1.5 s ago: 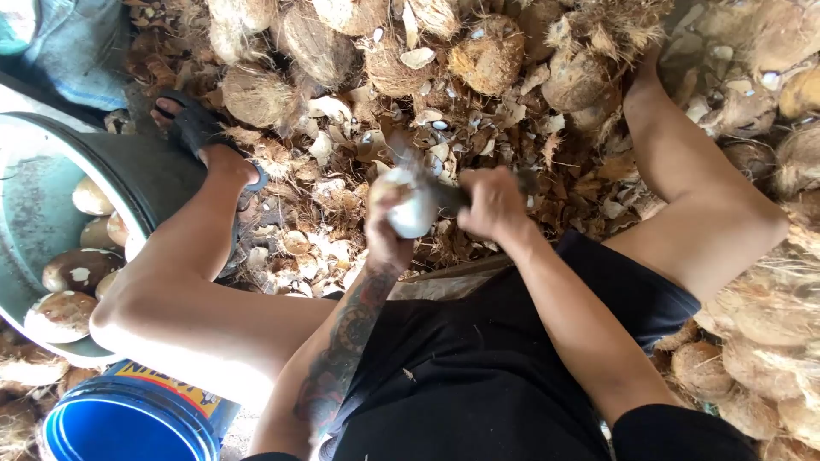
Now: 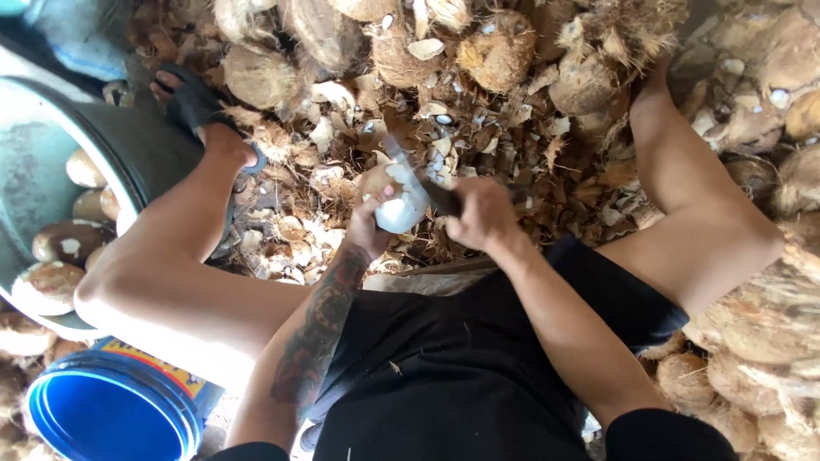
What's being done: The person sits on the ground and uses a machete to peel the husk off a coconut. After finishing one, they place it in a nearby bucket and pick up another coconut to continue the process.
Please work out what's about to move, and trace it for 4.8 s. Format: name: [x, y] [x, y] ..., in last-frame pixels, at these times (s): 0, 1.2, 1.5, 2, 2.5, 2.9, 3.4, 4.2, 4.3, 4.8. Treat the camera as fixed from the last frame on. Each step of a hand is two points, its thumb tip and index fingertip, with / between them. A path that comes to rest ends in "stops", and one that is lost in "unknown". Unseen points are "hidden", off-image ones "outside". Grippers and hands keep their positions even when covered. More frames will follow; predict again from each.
dark-bladed machete: [445, 200] [438, 212] [445, 205] [437, 219] [448, 210] [475, 182] [439, 214] [486, 191] [479, 185] [436, 212]
left hand: [382, 196]/[392, 180] [408, 203]/[394, 167] [411, 211]/[403, 171] [418, 203]/[394, 166] [420, 209]/[406, 167] [391, 197]/[395, 162] [422, 204]/[403, 173] [361, 218]/[391, 157] [371, 197]/[386, 161] [415, 209]/[406, 178]
right hand: [444, 213]/[453, 209] [441, 210]/[446, 214] [445, 208]/[448, 211] [437, 214]/[446, 223] [447, 198]/[458, 204] [477, 202]/[480, 206] [435, 209]/[449, 224] [487, 208]/[484, 213] [476, 203]/[476, 209] [434, 210]/[443, 220]

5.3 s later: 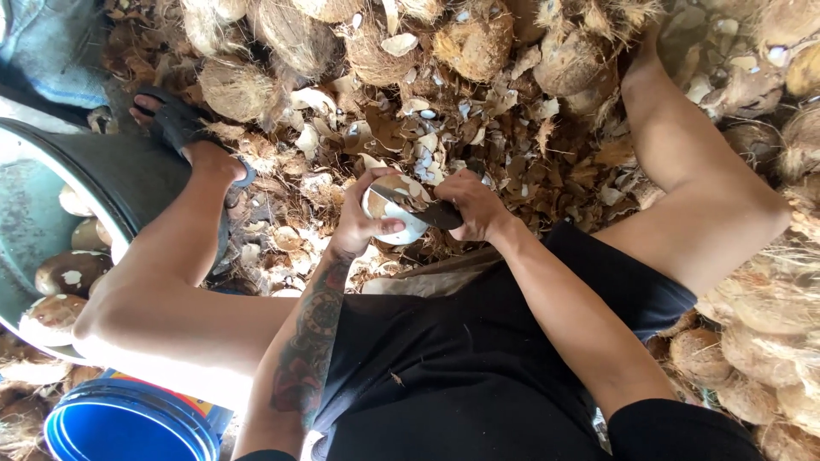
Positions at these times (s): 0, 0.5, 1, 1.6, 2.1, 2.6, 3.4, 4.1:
white peeled coconut: [397, 209] [392, 213] [399, 225] [404, 207] [410, 210] [407, 205] [403, 216] [399, 219]
dark-bladed machete: [443, 215] [444, 197] [460, 191] [430, 216] [442, 218] [457, 203] [435, 221] [450, 194]
left hand: [404, 228]/[399, 174] [396, 226]/[393, 178] [402, 255]/[409, 191] [412, 221]/[404, 182] [422, 228]/[412, 185] [427, 216]/[414, 173] [410, 223]/[407, 173] [399, 231]/[398, 178]
right hand: [439, 205]/[444, 215] [450, 217]/[446, 212] [462, 207]/[461, 205] [416, 233]/[441, 223] [434, 240]/[451, 218] [445, 221]/[467, 203] [422, 243]/[440, 219] [445, 213]/[462, 217]

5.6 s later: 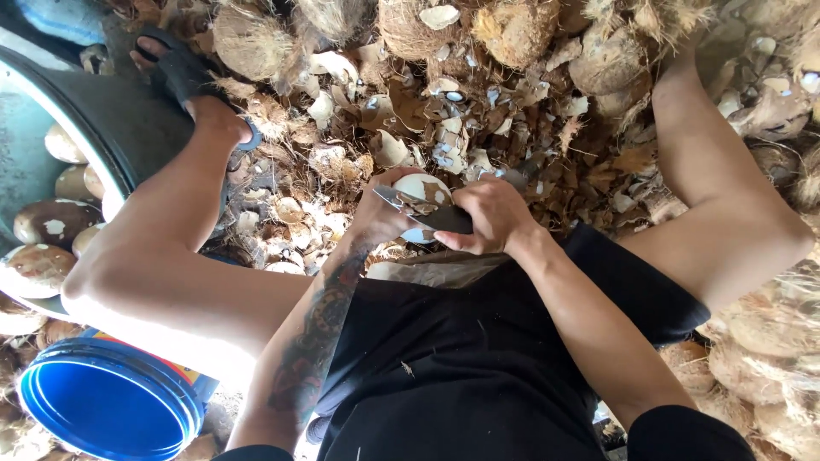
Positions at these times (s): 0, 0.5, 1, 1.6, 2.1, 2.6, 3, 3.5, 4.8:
white peeled coconut: [420, 206] [413, 195] [414, 196] [411, 193] [412, 193] [402, 194] [411, 184] [402, 192] [405, 215]
dark-bladed machete: [450, 219] [466, 194] [460, 208] [438, 213] [471, 203] [531, 148] [437, 203] [483, 161] [460, 202]
left hand: [423, 199]/[421, 171] [441, 224]/[419, 173] [443, 215]/[411, 171] [429, 212]/[413, 163] [420, 201]/[410, 164] [420, 217]/[404, 157] [435, 205]/[405, 153] [411, 185]/[404, 153] [376, 212]/[430, 174]
right hand: [440, 245]/[467, 224] [457, 213]/[481, 217] [444, 219]/[469, 220] [422, 232]/[445, 224] [456, 224]/[478, 201] [523, 154]/[521, 192] [423, 219]/[449, 214] [485, 166]/[503, 203] [447, 223]/[462, 218]

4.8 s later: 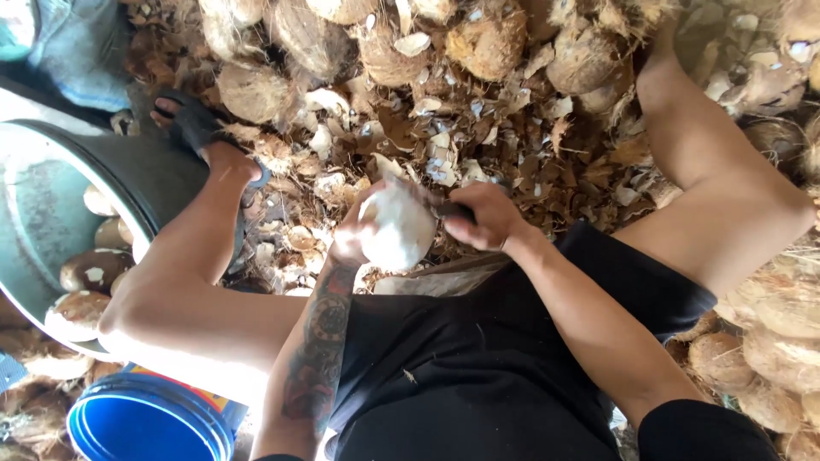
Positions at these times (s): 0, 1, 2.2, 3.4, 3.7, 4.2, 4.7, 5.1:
white peeled coconut: [396, 228] [390, 207] [390, 197] [383, 204] [402, 215] [377, 195] [401, 199] [366, 219]
dark-bladed machete: [454, 211] [464, 173] [457, 193] [453, 211] [453, 225] [471, 163] [444, 211] [474, 165]
left hand: [366, 227]/[417, 187] [359, 201]/[388, 181] [390, 211]/[380, 158] [371, 211]/[380, 160] [393, 230]/[409, 178] [340, 197]/[374, 158] [394, 203]/[399, 158] [321, 229]/[369, 167]
right hand: [442, 232]/[459, 226] [458, 184]/[480, 212] [446, 211]/[471, 217] [441, 228]/[464, 225] [442, 248]/[458, 223] [465, 189]/[480, 201] [430, 226]/[451, 214] [475, 172]/[503, 205]

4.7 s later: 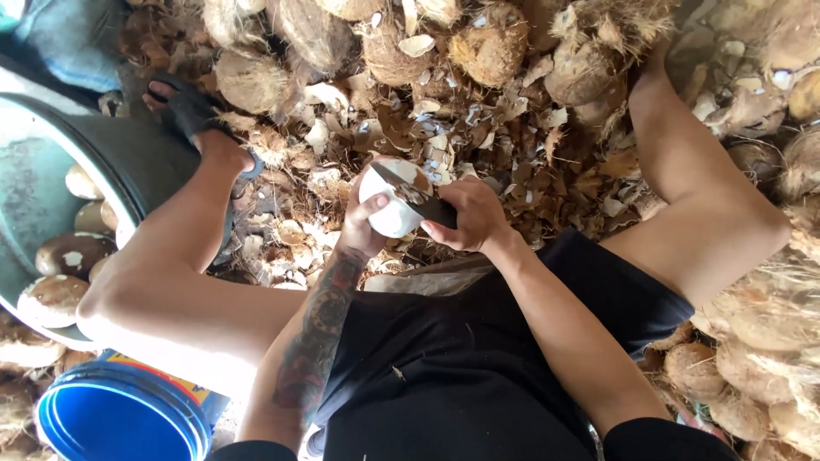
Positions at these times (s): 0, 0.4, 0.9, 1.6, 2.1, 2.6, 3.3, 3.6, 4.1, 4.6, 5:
white peeled coconut: [395, 197] [360, 215] [392, 197] [353, 207] [390, 206] [346, 213] [392, 202] [388, 202] [391, 196] [393, 193] [394, 202]
dark-bladed machete: [437, 211] [467, 168] [428, 208] [468, 163] [434, 211] [457, 180] [446, 201] [454, 178] [446, 185] [431, 220] [458, 169]
left hand: [388, 200]/[394, 156] [314, 222]/[365, 163] [373, 180]/[392, 181] [343, 187]/[375, 167] [372, 199]/[393, 166] [317, 206]/[364, 160] [374, 191]/[389, 166] [360, 179]/[393, 163] [356, 175]/[390, 166] [368, 174]/[394, 169] [386, 185]/[396, 158]
right hand: [422, 225]/[443, 215] [468, 174]/[494, 208] [414, 224]/[434, 220] [463, 176]/[478, 200] [422, 225]/[443, 218] [445, 193]/[474, 211] [432, 216]/[456, 217] [445, 191]/[470, 216] [434, 200]/[454, 215] [411, 230]/[444, 228] [443, 172]/[462, 191]

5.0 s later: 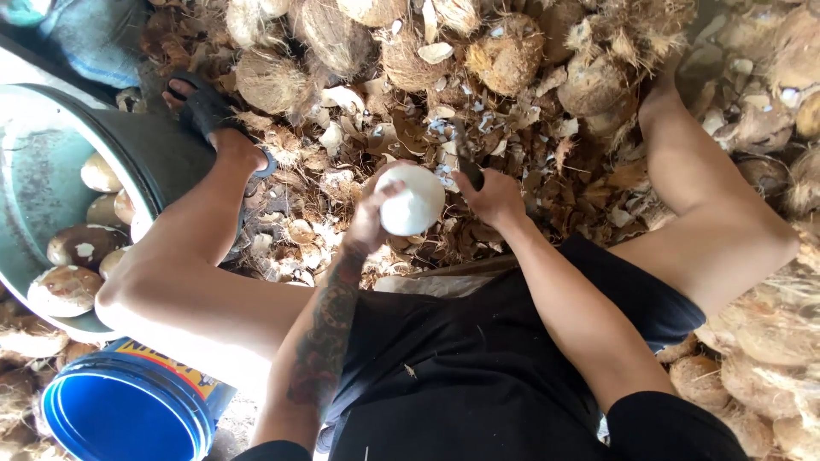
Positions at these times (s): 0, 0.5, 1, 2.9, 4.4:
white peeled coconut: [409, 200] [412, 239] [389, 221] [29, 156] [96, 178]
dark-bladed machete: [470, 172] [456, 197] [462, 203] hidden hidden
left hand: [402, 182]/[411, 158] [424, 262]/[452, 188] [414, 226]/[395, 150] outside outside/[9, 29]
right hand: [456, 174]/[472, 193] [462, 208]/[468, 198] [470, 221]/[479, 209] outside outside

